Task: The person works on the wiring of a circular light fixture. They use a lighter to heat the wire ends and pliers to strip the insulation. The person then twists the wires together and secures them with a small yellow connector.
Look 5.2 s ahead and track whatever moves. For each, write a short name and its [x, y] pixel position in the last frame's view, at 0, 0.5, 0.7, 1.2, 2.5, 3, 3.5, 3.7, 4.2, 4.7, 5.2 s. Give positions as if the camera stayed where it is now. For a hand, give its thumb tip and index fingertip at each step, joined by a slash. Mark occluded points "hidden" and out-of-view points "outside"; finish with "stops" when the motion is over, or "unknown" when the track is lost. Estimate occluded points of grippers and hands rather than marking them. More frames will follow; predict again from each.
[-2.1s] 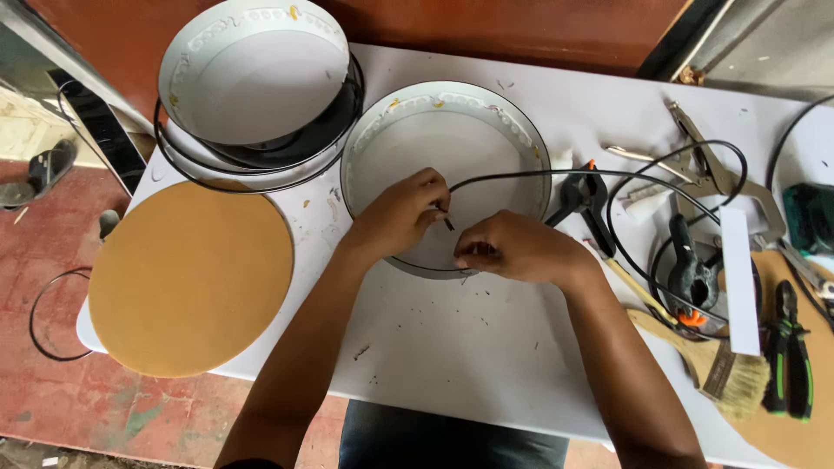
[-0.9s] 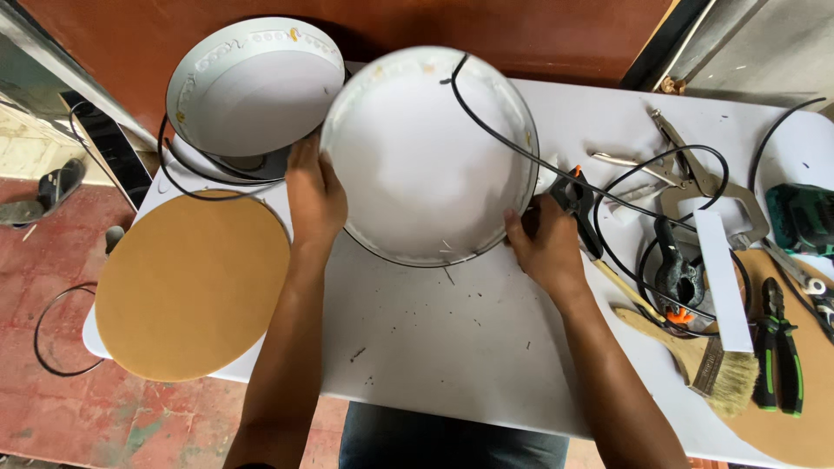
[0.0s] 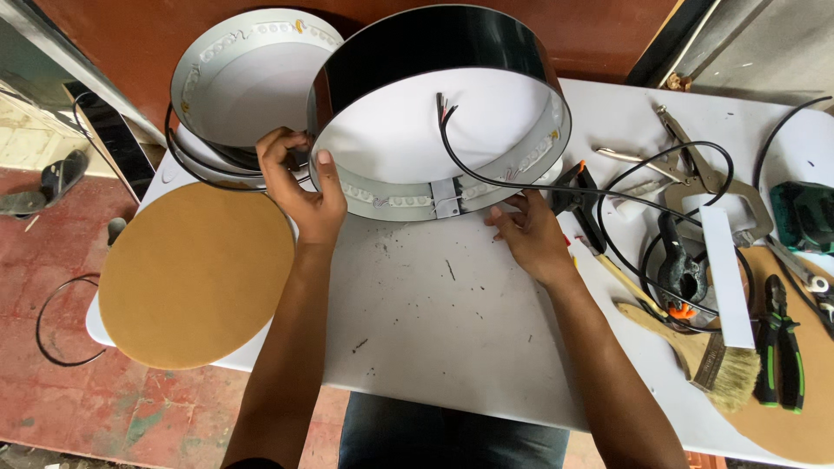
large black ring light fixture: [439, 115] [455, 120] [460, 120] [457, 120] [449, 118] [436, 120] [427, 121] stops
red lighter: [564, 240] [564, 240] [564, 240] [564, 240] [484, 220] [478, 222] [493, 211] [501, 206] [501, 208] [511, 257] [496, 255]
green and black pliers: [778, 340] [778, 340] [778, 340] [778, 340] [778, 340] [778, 340] [778, 340] [778, 340] [778, 340] [778, 340] [765, 320]
left hand: [322, 152]/[304, 141] [342, 164]/[309, 138] [352, 159]/[319, 125] [351, 158]/[317, 120] [443, 208]/[451, 210] [454, 200]/[457, 201] [462, 201]/[468, 201] [461, 199]/[466, 197] [467, 202]/[468, 206] stops
right hand: [494, 209]/[509, 188] [501, 229]/[508, 219] [499, 234]/[504, 236] [480, 254]/[471, 248] [468, 231]/[474, 207] [458, 226]/[475, 219] [474, 203]/[481, 206] [479, 199]/[487, 211] [483, 200]/[495, 216] [506, 277]/[502, 260] [686, 283]/[696, 276]

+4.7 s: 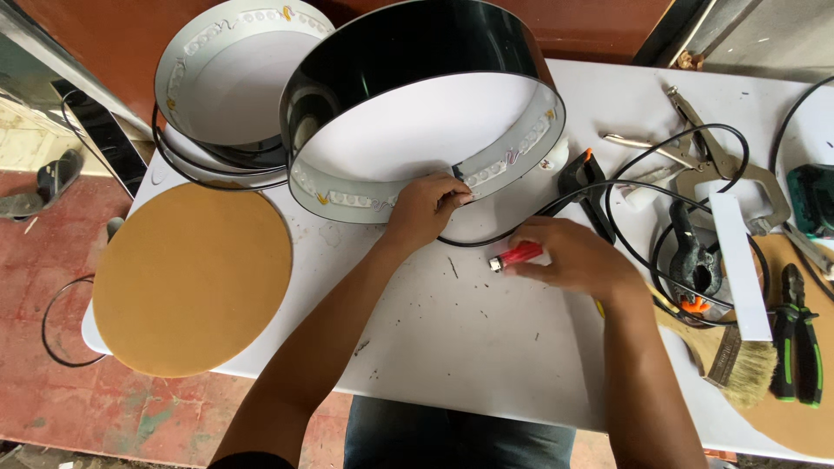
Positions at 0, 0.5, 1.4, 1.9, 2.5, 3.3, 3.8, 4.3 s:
red lighter: [517, 254] [501, 253] stops
green and black pliers: [795, 332] [783, 312] [762, 278] [509, 222] [495, 218] [495, 219] [495, 216] [513, 219]
left hand: [466, 194]/[468, 196] [467, 194]/[470, 197] [449, 186]/[464, 195] [453, 187]/[457, 184] stops
right hand: [512, 274]/[507, 256] [701, 274]/[712, 266] [739, 289]/[759, 282] [525, 261]/[518, 231] [510, 254]/[505, 225] [507, 242]/[512, 223] [511, 243]/[514, 225] [518, 248]/[524, 216]

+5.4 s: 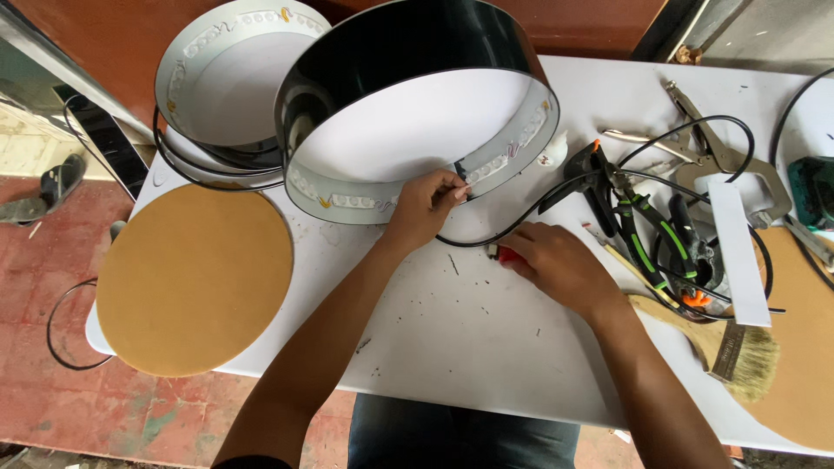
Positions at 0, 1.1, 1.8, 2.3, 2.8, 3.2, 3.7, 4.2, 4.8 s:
red lighter: [509, 255] [493, 198] [494, 197] [495, 195] [493, 199] [495, 197] [493, 196] [490, 197] [496, 223]
right hand: [513, 260]/[501, 241] [482, 204]/[497, 201] [484, 199]/[496, 193] [487, 196]/[498, 193] [483, 200]/[495, 195] [482, 199]/[496, 196] [486, 199]/[500, 202] [477, 203]/[496, 200] [481, 226]/[500, 213]

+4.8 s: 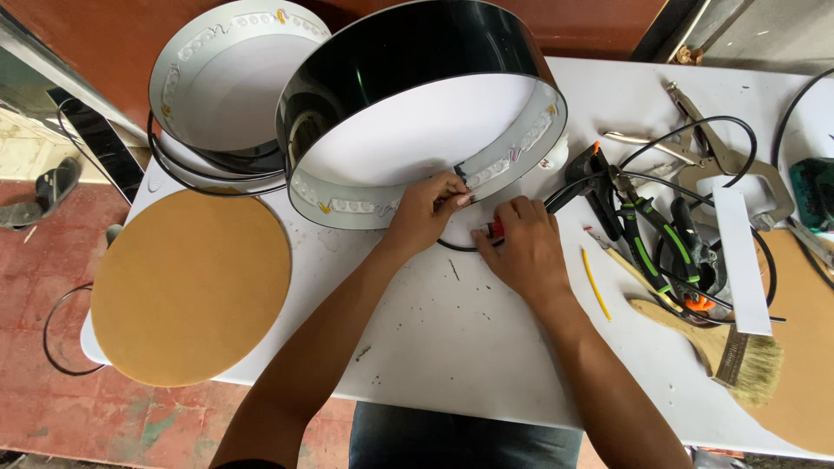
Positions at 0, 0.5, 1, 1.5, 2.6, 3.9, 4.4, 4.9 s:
large black ring light fixture: [422, 113] [424, 112] [440, 110] [441, 109] [425, 112] [406, 113] stops
red lighter: [496, 228] [499, 227] [501, 227] [504, 226] hidden [480, 190] stops
left hand: [468, 197]/[465, 191] [468, 196]/[470, 188] [468, 200]/[479, 198] [463, 196]/[474, 191] [458, 193]/[466, 187] [450, 180]/[458, 177] stops
right hand: [481, 231]/[500, 218] [477, 200]/[479, 196] [484, 210]/[484, 207] [491, 220]/[497, 222] [474, 196]/[481, 202] [464, 193]/[480, 193] [469, 197]/[480, 197] [471, 195]/[482, 195]

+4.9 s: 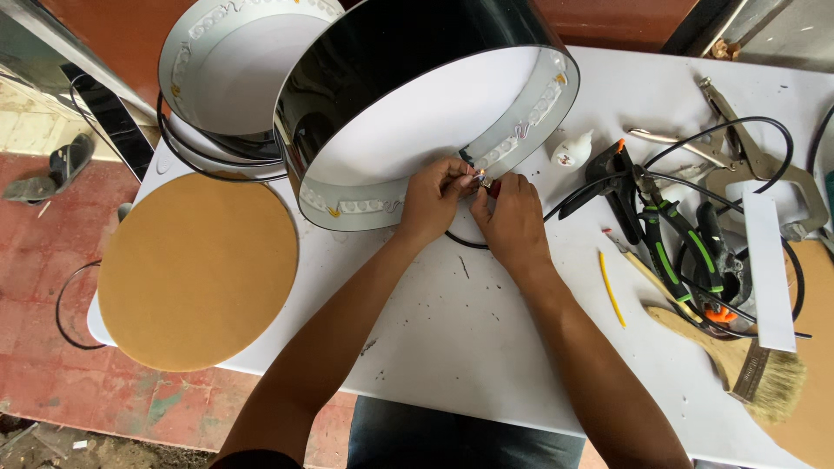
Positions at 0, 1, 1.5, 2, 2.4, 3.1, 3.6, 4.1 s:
large black ring light fixture: [426, 100] [431, 97] [444, 94] [443, 91] [432, 90] [432, 91] [437, 92] [418, 93]
red lighter: [493, 188] [509, 198] [519, 205] stops
right hand: [486, 189]/[498, 190] [489, 184]/[486, 181] [488, 198]/[492, 197] [506, 218]/[513, 213] [496, 211]/[494, 215] [486, 183]/[486, 187] [488, 196]/[493, 193] [494, 195]/[493, 181]

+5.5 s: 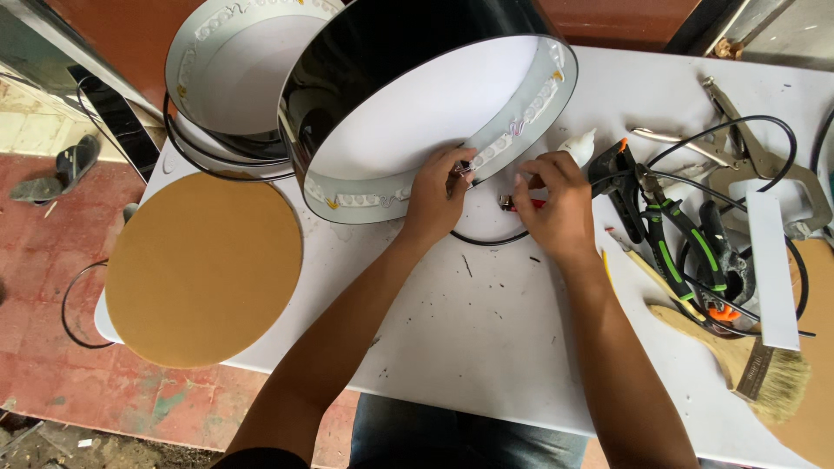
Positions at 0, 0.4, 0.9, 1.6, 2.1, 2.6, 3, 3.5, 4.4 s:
red lighter: [525, 205] [525, 205] [525, 205] [524, 204] [524, 193] [505, 180] [501, 177] [502, 177] [499, 188]
left hand: [469, 170]/[473, 151] [470, 175]/[472, 159] [469, 172]/[469, 148] [467, 167]/[470, 166] [468, 171]/[471, 169] [469, 173]/[472, 170] [468, 171]/[473, 169] [470, 173]/[474, 171] [479, 181]/[481, 175]
right hand: [518, 178]/[520, 167] [512, 176]/[516, 163] [507, 180]/[517, 163] [509, 197]/[513, 166] [517, 207]/[514, 191] [495, 174]/[505, 182] [494, 182]/[507, 182] [496, 183]/[508, 181] [490, 189]/[493, 181]

